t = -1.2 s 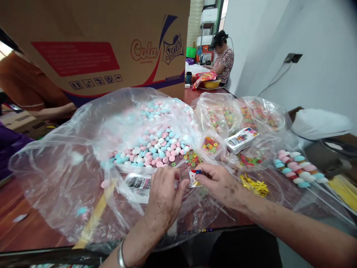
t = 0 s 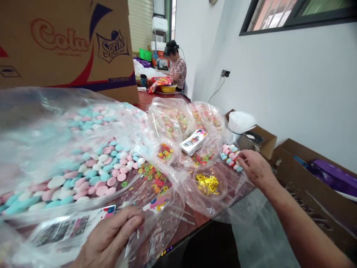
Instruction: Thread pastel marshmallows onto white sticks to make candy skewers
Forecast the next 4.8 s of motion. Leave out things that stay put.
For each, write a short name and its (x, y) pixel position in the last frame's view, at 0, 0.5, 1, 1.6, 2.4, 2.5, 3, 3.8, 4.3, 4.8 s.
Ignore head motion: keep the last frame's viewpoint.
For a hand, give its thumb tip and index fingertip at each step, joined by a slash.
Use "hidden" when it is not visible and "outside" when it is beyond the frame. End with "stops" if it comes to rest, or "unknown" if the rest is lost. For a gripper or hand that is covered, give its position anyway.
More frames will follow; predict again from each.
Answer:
clear printed candy wrapper: (150, 211) (138, 218) (127, 233) (127, 232) (130, 234) (131, 235) (135, 239) (143, 250) outside (148, 260)
pink and white marshmallow skewer: (232, 150) (234, 151) (173, 191) (174, 187) (169, 198) (166, 201) (167, 209) (159, 223) (156, 240) (158, 234)
left hand: (141, 217)/(143, 227) (135, 216)/(137, 229) (128, 223)/(129, 238) (123, 223)/(125, 240) (139, 220)/(130, 246) (139, 219)/(130, 246) (140, 223)/(133, 241) (170, 246)/(168, 219) (174, 263)/(169, 238) (171, 254)/(166, 231)
right hand: (236, 158)/(236, 160) (251, 165)/(248, 164) (203, 182)/(195, 182) (203, 179)/(195, 179) (196, 186)/(192, 187) (195, 187)/(191, 189) (193, 189)/(191, 193) (183, 196)/(183, 198) (175, 209)/(181, 214) (178, 202)/(179, 207)

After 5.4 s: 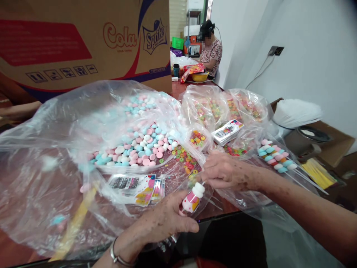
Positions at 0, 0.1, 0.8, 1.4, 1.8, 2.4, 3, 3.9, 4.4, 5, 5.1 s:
clear printed candy wrapper: (183, 214) (183, 214) (178, 219) (181, 221) (184, 216) (191, 218) (179, 229) (190, 211) (184, 204) (184, 207) (183, 208)
pink and white marshmallow skewer: (190, 203) (190, 203) (185, 208) (185, 211) (184, 216) (191, 218) (180, 228) (190, 211) (184, 204) stops
left hand: (204, 229)/(195, 214) (203, 230)/(194, 216) (198, 233)/(194, 214) (208, 212)/(203, 195) (193, 182)/(195, 200) (190, 180)/(193, 193) (192, 196)/(201, 217) (204, 212)/(199, 221) (190, 193)/(186, 206) (193, 190)/(189, 202) (193, 189)/(189, 200)
right hand: (205, 181)/(208, 187) (206, 179)/(209, 184) (200, 187)/(201, 190) (191, 194)/(193, 194) (194, 178)/(182, 167) (191, 191)/(194, 192) (196, 198)/(193, 205) (201, 214)/(204, 213) (238, 164)/(234, 166) (239, 164)/(234, 164) (239, 161)/(236, 164)

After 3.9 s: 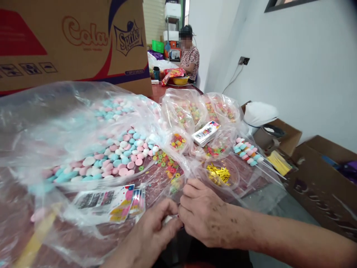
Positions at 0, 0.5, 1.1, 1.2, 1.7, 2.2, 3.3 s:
clear printed candy wrapper: (170, 221) (163, 215) (163, 218) (162, 219) (163, 222) (172, 219) (156, 214)
pink and white marshmallow skewer: (170, 221) (163, 215) (164, 216) (163, 217) (164, 220) (173, 217) (156, 214)
gold twist tie: hidden hidden hidden hidden hidden (193, 168) (160, 183)
left hand: (184, 219)/(180, 229) (169, 201)/(166, 216) (172, 198)/(169, 211) (172, 197)/(169, 209) (175, 199)/(172, 212) (181, 195)/(177, 205) (169, 187)/(166, 192)
right hand: (181, 222)/(185, 220) (217, 164)/(213, 166) (218, 164)/(214, 164) (218, 161)/(215, 164) (219, 164)/(211, 163) (197, 170)/(195, 175) (169, 199)/(168, 197)

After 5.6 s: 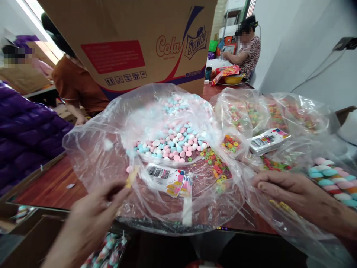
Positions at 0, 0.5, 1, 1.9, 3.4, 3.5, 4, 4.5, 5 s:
clear printed candy wrapper: (166, 179) (173, 180) (198, 175) (208, 192) (212, 186) (213, 187) (209, 191) (213, 198) (215, 204)
blue, pink and white marshmallow skewer: hidden hidden hidden hidden (322, 176) (291, 181) (257, 179) (249, 188) (243, 194)
left hand: (132, 190)/(129, 187) (170, 172)/(167, 179) (192, 170)/(190, 177) (212, 184)/(207, 196) (208, 185)/(216, 188) (208, 186)/(216, 191) (207, 188)/(210, 194) (212, 191)/(213, 199) (215, 196)/(208, 206)
right hand: (259, 185)/(256, 195) (253, 194)/(252, 206) (202, 175)/(198, 172) (223, 178)/(240, 189) outside/(352, 189) (353, 197)/(331, 184) (311, 190)/(293, 181) (297, 190)/(282, 188) (281, 188)/(275, 191)

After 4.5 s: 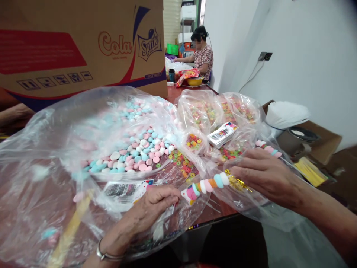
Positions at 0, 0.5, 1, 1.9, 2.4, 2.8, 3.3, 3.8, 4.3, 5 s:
clear printed candy wrapper: (180, 205) (180, 212) (178, 209) (183, 212) (189, 235) (194, 244) (183, 239) (180, 228) (180, 224) (187, 222)
blue, pink and white marshmallow skewer: (208, 185) (205, 192) (202, 193) (200, 198) (204, 210) (204, 218) (196, 218) (193, 214) (192, 209) (193, 212)
left hand: (178, 198)/(182, 205) (180, 203)/(176, 215) (178, 200)/(175, 211) (198, 218)/(196, 217) (220, 231)/(208, 210) (218, 233)/(205, 210) (205, 263)/(197, 239) (200, 243)/(194, 225) (197, 229)/(194, 215) (206, 233)/(200, 218)
right hand: (240, 177)/(231, 178) (230, 178)/(228, 181) (229, 178)/(234, 188) (223, 182)/(227, 190) (221, 188)/(225, 198) (221, 194)/(225, 204) (216, 189)/(225, 199) (215, 192)/(225, 202) (214, 191)/(219, 200) (210, 191)/(216, 198)

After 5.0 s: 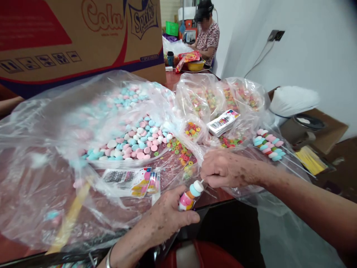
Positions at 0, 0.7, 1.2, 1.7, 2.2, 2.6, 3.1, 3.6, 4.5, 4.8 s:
clear printed candy wrapper: (182, 207) (180, 209) (178, 213) (179, 194) (170, 203) (169, 196) (175, 199) (166, 214) (185, 196) (187, 185)
blue, pink and white marshmallow skewer: (189, 198) (184, 202) (182, 205) (182, 188) (171, 201) (169, 196) (175, 199) (167, 211) (185, 196) (188, 184)
left hand: (201, 217)/(196, 203) (193, 223)/(190, 211) (192, 243)/(184, 226) (194, 206)/(192, 192) (182, 168)/(187, 187) (174, 158)/(181, 173) (180, 169)/(179, 174) (181, 179)/(192, 190) (196, 196)/(193, 205) (190, 189)/(194, 191)
right hand: (206, 178)/(212, 185) (200, 181)/(210, 186) (196, 181)/(206, 184) (197, 172)/(205, 178) (184, 158)/(174, 144) (177, 168)/(171, 149) (180, 173)/(185, 166) (185, 181)/(183, 184) (193, 196)/(198, 196) (208, 174)/(205, 171)

